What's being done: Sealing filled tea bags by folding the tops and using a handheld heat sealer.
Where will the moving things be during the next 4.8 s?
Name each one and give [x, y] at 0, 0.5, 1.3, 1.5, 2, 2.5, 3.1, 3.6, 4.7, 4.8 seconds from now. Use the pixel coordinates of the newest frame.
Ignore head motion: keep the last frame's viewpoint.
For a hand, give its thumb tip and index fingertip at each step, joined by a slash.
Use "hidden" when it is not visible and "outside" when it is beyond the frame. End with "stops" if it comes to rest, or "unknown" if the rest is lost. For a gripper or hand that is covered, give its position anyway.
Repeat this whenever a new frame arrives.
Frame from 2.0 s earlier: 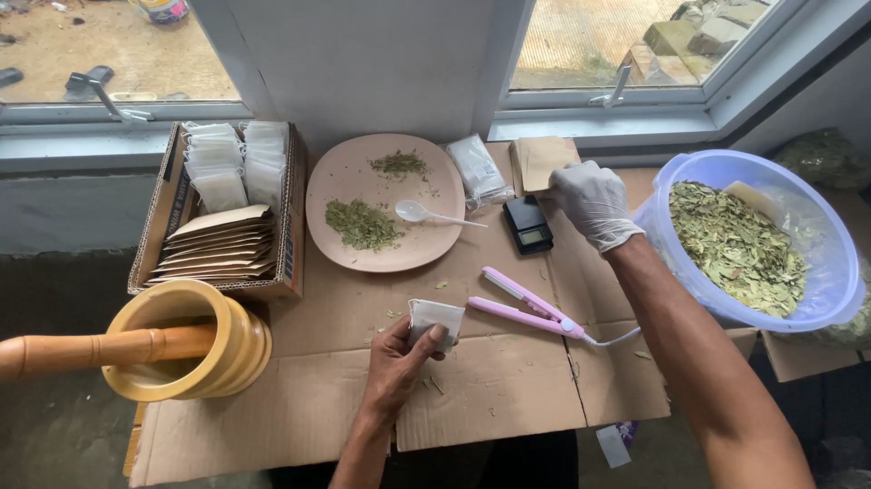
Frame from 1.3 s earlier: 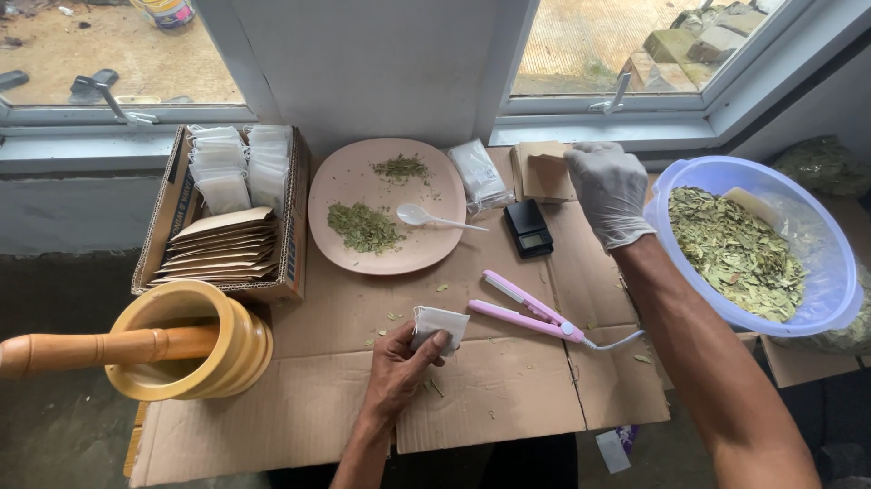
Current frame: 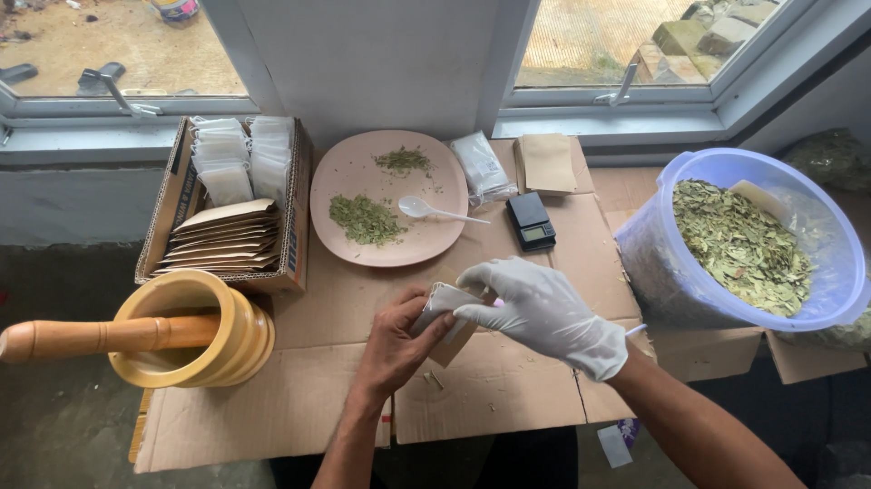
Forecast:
white filled tea bag: [448, 304] [454, 303] [486, 293] [483, 283] [484, 298] [488, 299] [488, 301] [491, 301] [495, 320] [496, 322]
brown kraft paper pouch: [453, 331] [440, 329] [449, 312] [453, 309] [447, 308] [455, 290] [472, 304] [477, 307] [471, 308] [475, 316]
left hand: [460, 316]/[457, 310] [455, 331]/[449, 314] [438, 309]/[434, 280] [441, 306]/[440, 274] [455, 310]/[446, 266] [469, 309]/[455, 253] [461, 301]/[466, 297] [465, 304]/[469, 297] [479, 340]/[482, 257] [478, 348]/[487, 264]
right hand: [457, 311]/[462, 284] [469, 304]/[467, 290] [493, 300]/[476, 288] [485, 294]/[470, 290] [475, 304]/[472, 298] [471, 302]/[476, 300] [475, 293]/[473, 300] [473, 287]/[472, 287] [484, 308]/[480, 284] [483, 309]/[478, 288]

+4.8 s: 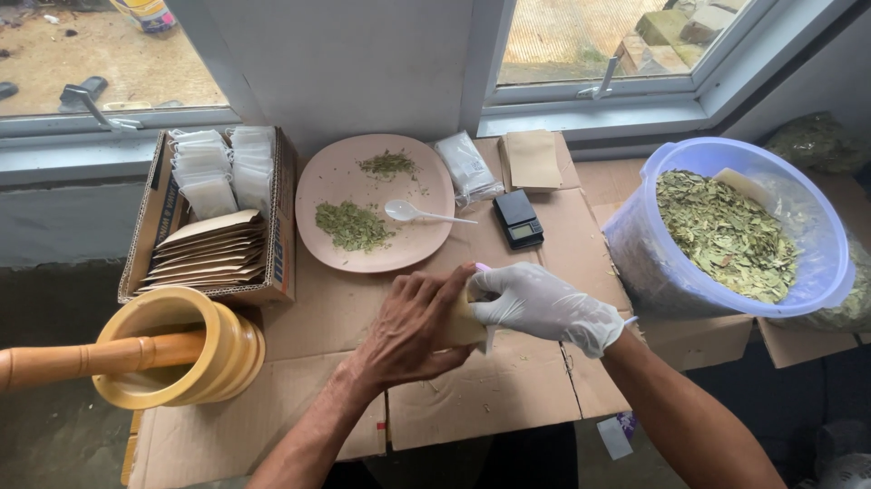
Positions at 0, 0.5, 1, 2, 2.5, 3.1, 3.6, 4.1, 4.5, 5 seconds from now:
white filled tea bag: [485, 323] hidden hidden hidden hidden [471, 299] [464, 292] [449, 289] [441, 293] hidden
brown kraft paper pouch: [463, 319] [466, 334] [469, 332] [467, 336] [461, 332] [444, 324] [446, 325] [433, 316] [426, 311] [420, 306]
left hand: [467, 351]/[471, 267] [463, 366]/[475, 276] [459, 358]/[472, 280] [463, 359]/[473, 289] [461, 355]/[466, 302] [450, 347]/[432, 293] [458, 350]/[434, 294] [458, 338]/[419, 279] [449, 325]/[415, 279] [441, 314]/[414, 288]
right hand: [470, 312]/[466, 290] [472, 331]/[478, 325] [487, 313]/[482, 314] [480, 319]/[474, 315] [472, 325]/[469, 318] [483, 306]/[473, 287] [468, 294]/[459, 277] [447, 302]/[442, 237] [440, 312]/[437, 289] [424, 323]/[430, 308]

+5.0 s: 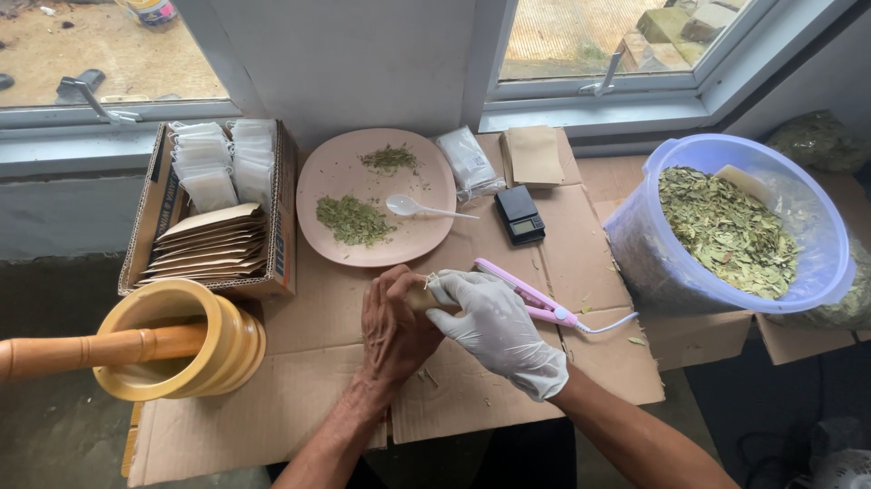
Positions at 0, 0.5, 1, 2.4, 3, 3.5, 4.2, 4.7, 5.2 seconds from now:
brown kraft paper pouch: [423, 299] [426, 297] [428, 303] [457, 301] [453, 307] [449, 295] stops
left hand: [443, 307]/[418, 281] [443, 319]/[418, 271] [447, 317]/[420, 291] [433, 310]/[442, 294] [432, 315]/[441, 291] [429, 302]/[434, 279] [431, 303]/[436, 281] [429, 301]/[431, 279] [435, 304]/[438, 283]
right hand: [427, 316]/[433, 301] [440, 304]/[437, 296] [419, 325]/[413, 312] [442, 324]/[457, 321] [447, 319]/[448, 311] [467, 303]/[450, 284] [450, 281]/[445, 269] [469, 289]/[462, 277] [471, 298]/[464, 290]

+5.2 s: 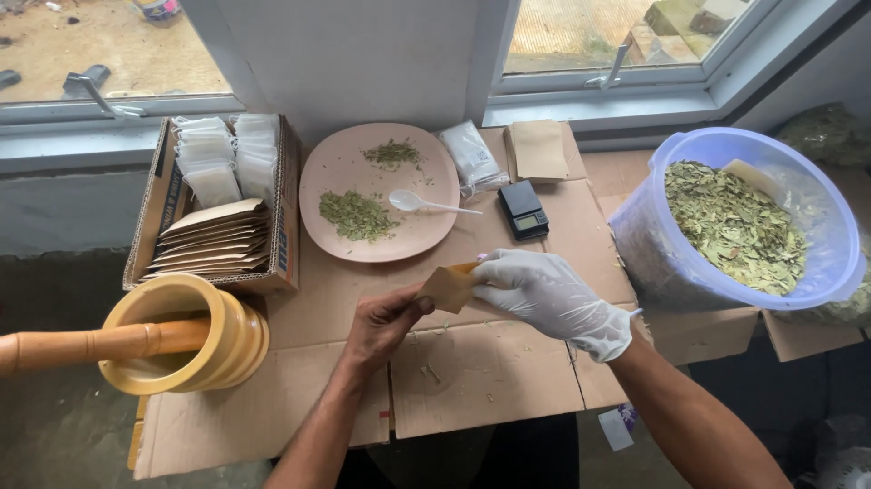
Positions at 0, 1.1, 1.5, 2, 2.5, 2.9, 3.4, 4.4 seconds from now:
brown kraft paper pouch: [450, 287] [452, 285] [461, 299] [453, 296] [456, 305] [451, 295] [451, 307] [441, 310]
left hand: [436, 299]/[439, 277] [434, 302]/[435, 274] [438, 307]/[441, 283] [433, 303]/[438, 281] [459, 308]/[456, 302] [465, 299]/[452, 312] [433, 287]/[431, 317] [422, 286]/[437, 300]
right hand: [472, 293]/[465, 285] [460, 276]/[461, 237] [470, 302]/[473, 285] [471, 301]/[474, 285] [468, 299]/[466, 277] [460, 276]/[462, 271] [486, 256]/[472, 224] [463, 305]/[458, 303]

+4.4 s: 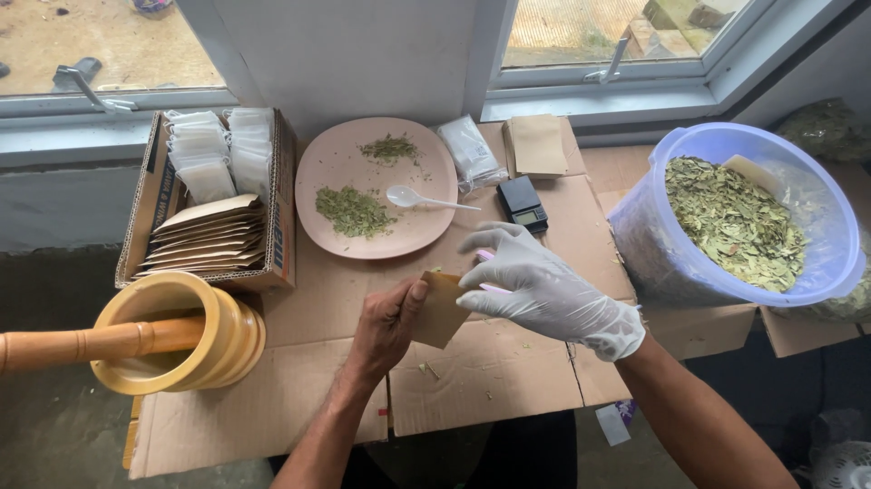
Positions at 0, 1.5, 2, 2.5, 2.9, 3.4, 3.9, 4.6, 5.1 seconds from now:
brown kraft paper pouch: [441, 308] [439, 306] [449, 323] [448, 331] [457, 320] [457, 322] [457, 316] [451, 304] [429, 294]
left hand: [421, 284]/[437, 298] [441, 272]/[439, 274] [431, 285]/[436, 273] [432, 286]/[434, 278] [440, 278]/[441, 270] [445, 276]/[446, 267] [445, 286]/[439, 253] [456, 293]/[453, 283] [428, 288]/[428, 281]
right hand: [463, 304]/[458, 301] [457, 274]/[460, 275] [462, 282]/[456, 281] [467, 287]/[457, 285] [472, 278]/[469, 238] [469, 273]/[466, 279] [471, 271]/[467, 276] [469, 262]/[468, 270] [515, 325]/[530, 265]

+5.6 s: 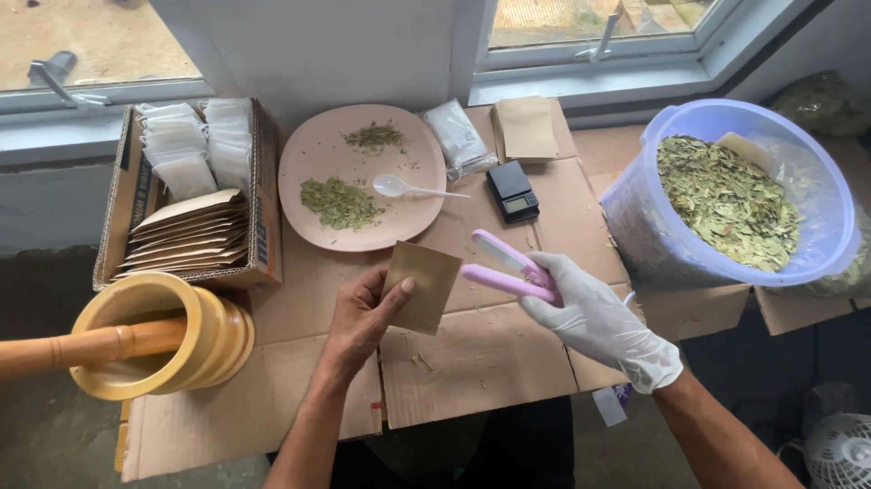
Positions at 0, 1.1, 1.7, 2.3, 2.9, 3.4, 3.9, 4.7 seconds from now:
brown kraft paper pouch: [421, 287] [450, 300] stops
pink handheld heat sealer: [517, 273] [496, 282] stops
left hand: [419, 280]/[422, 273] [448, 298]/[450, 295] [451, 298]/[452, 290] [453, 297]/[452, 293] [448, 301]/[447, 303] [447, 299]/[447, 297] [441, 293]/[447, 299] [449, 299]/[449, 301]
right hand: [516, 305]/[521, 260] [489, 304]/[492, 284] [490, 293]/[494, 312] [493, 287]/[498, 313] [491, 281]/[501, 309] [490, 278]/[500, 308] [490, 280]/[501, 308] [490, 286]/[498, 308]

